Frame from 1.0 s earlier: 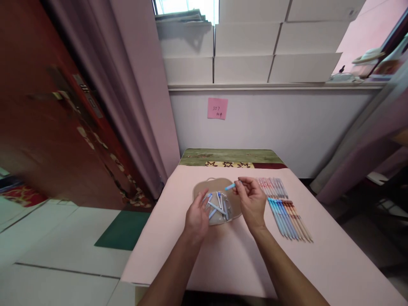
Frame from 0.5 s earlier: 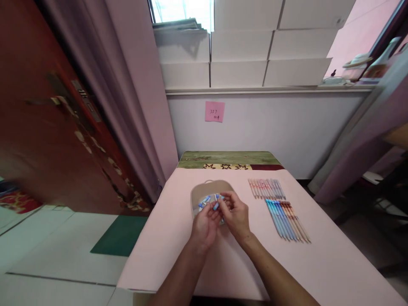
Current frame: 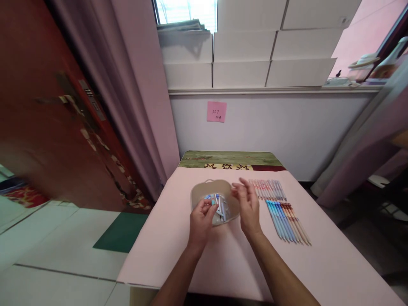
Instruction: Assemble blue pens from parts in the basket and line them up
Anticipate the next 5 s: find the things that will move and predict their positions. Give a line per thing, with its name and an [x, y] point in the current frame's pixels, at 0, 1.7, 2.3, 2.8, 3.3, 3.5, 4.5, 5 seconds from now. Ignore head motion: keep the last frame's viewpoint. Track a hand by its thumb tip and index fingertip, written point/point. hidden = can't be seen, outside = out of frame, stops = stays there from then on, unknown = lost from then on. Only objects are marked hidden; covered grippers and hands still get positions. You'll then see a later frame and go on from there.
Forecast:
light blue pen barrel: [214, 202] [215, 200] [220, 196] [219, 201] [214, 198] [215, 197] [191, 196] [201, 195]
left hand: [218, 205]/[216, 205] [202, 197]/[212, 192] [220, 205]/[216, 202] [220, 204]/[219, 200] [215, 203]/[215, 194] [215, 203]/[214, 195] [195, 195]/[190, 193] [203, 198]/[202, 194]
right hand: [238, 191]/[236, 185] [216, 201]/[214, 198] [224, 191]/[223, 188] [219, 195]/[216, 197] [218, 197]/[216, 197] [215, 198]/[214, 198] [218, 204]/[219, 199] [220, 188]/[217, 189]

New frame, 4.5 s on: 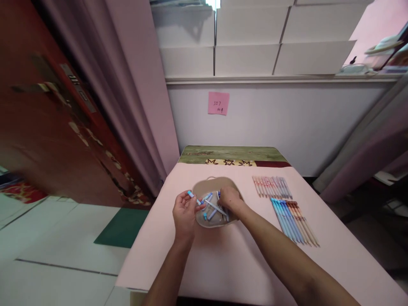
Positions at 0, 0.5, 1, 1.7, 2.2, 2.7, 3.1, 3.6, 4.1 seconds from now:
light blue pen barrel: [193, 196] [203, 195] [211, 196] [200, 193] [191, 201] [198, 206] [207, 212] [196, 212] [192, 211]
beige plastic basket: [217, 202] [217, 202] [217, 202] [217, 202] [217, 202] [220, 214] [221, 219] stops
white pen refill: hidden [220, 181] [220, 180] [228, 182] [217, 198] [219, 213] [219, 213] hidden hidden
left hand: [197, 196]/[191, 192] [206, 199]/[204, 194] [214, 200]/[214, 193] [203, 191]/[198, 187] [190, 201]/[189, 197] [199, 204]/[197, 201] [212, 215]/[210, 212] [199, 212]/[194, 207] [193, 210]/[189, 207]
right hand: [221, 203]/[222, 197] [223, 187]/[220, 188] [218, 187]/[218, 188] [227, 190]/[224, 184] [221, 198]/[221, 200] [222, 244]/[220, 249] [253, 217]/[248, 216] [217, 239]/[214, 230] [216, 227]/[215, 227]

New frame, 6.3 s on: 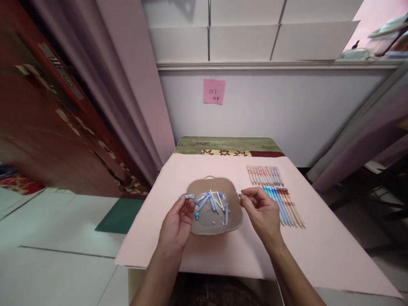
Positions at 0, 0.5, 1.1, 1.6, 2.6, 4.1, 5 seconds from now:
light blue pen barrel: [187, 196] [203, 205] [190, 201] [189, 200] [190, 202] [189, 201] [180, 203]
small white pen plunger: [241, 196] [220, 208] [232, 197] [233, 198] hidden hidden hidden
left hand: [185, 198]/[185, 195] [205, 206]/[205, 202] [188, 201]/[189, 198] [186, 201]/[187, 198] [189, 202]/[189, 199] [189, 202]/[189, 199] [179, 203]/[180, 198]
right hand: [242, 195]/[244, 193] [224, 211]/[221, 209] [235, 199]/[235, 201] [237, 199]/[236, 202] [222, 199]/[222, 199] [225, 212]/[219, 215] [218, 206]/[215, 206]

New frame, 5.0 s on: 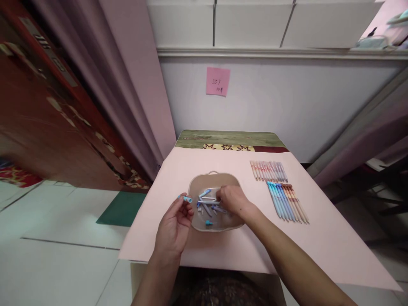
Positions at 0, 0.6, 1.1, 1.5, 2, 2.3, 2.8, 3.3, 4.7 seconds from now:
light blue pen barrel: [186, 199] [185, 200] [184, 197] [197, 194] [202, 178] [203, 180] [221, 183] [226, 194] [192, 179]
beige plastic basket: [217, 202] [217, 202] [217, 202] [216, 202] [219, 190] stops
small white pen insert: hidden hidden hidden hidden hidden [244, 173] [237, 181] [229, 193] hidden
left hand: [184, 199]/[185, 194] [184, 200]/[185, 194] [183, 198]/[183, 193] [197, 193]/[196, 190] [203, 177]/[201, 175] [204, 180]/[202, 177] [225, 183]/[220, 181] [225, 199]/[228, 191] [196, 182]/[195, 179]
right hand: [222, 201]/[219, 202] [203, 207]/[201, 209] [240, 188]/[237, 182] [235, 190]/[232, 190] [237, 176]/[233, 176] [246, 171]/[244, 172] [239, 181]/[238, 184] [229, 195]/[230, 196] [222, 191]/[222, 192]

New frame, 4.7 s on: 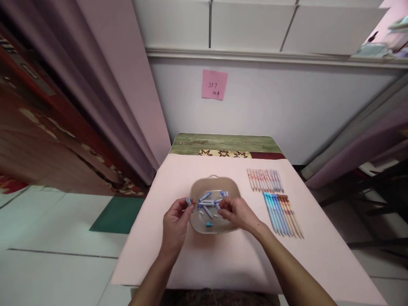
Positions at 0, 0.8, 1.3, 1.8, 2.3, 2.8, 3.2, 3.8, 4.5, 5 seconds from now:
light blue pen barrel: [189, 202] [198, 201] [196, 204] [194, 204] [190, 201] [197, 203] [198, 202] [194, 202] [203, 203] [203, 210]
left hand: [193, 206]/[192, 201] [203, 205]/[202, 200] [199, 202]/[198, 199] [196, 201]/[195, 198] [196, 203]/[193, 200] [198, 202]/[198, 198] [200, 200]/[197, 196] [198, 203]/[195, 199] [205, 208]/[206, 202] [205, 212]/[210, 205]
right hand: [220, 212]/[220, 212] [229, 209]/[230, 208] [224, 211]/[224, 210] [223, 211]/[223, 210] [217, 219]/[216, 218] [217, 212]/[217, 214] [220, 205]/[219, 211] [221, 215]/[219, 215] [222, 208]/[218, 208] [220, 207]/[217, 206]

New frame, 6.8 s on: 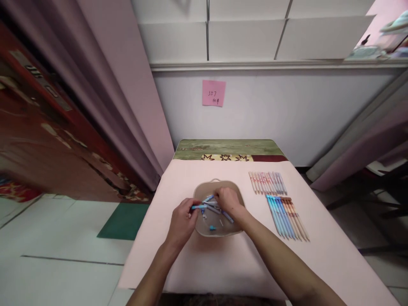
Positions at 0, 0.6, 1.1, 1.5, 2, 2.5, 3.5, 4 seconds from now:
light blue pen barrel: [198, 207] [196, 203] [206, 206] [211, 209] [209, 209] [206, 204] [210, 209] [209, 207]
small white pen clicker piece: hidden hidden [222, 197] [219, 205] [218, 205] [217, 205] [215, 211] [214, 208]
left hand: [197, 208]/[202, 205] [202, 203]/[201, 203] [208, 208]/[212, 206] [208, 212]/[216, 207] [207, 211]/[216, 207] [211, 206]/[210, 205] [210, 210]/[216, 206] [211, 210]/[211, 207]
right hand: [219, 196]/[218, 198] [218, 194]/[218, 195] [223, 200]/[221, 198] [222, 205]/[218, 203] [223, 206]/[221, 202] [221, 207]/[223, 205] [213, 215]/[209, 207] [213, 214]/[211, 212]

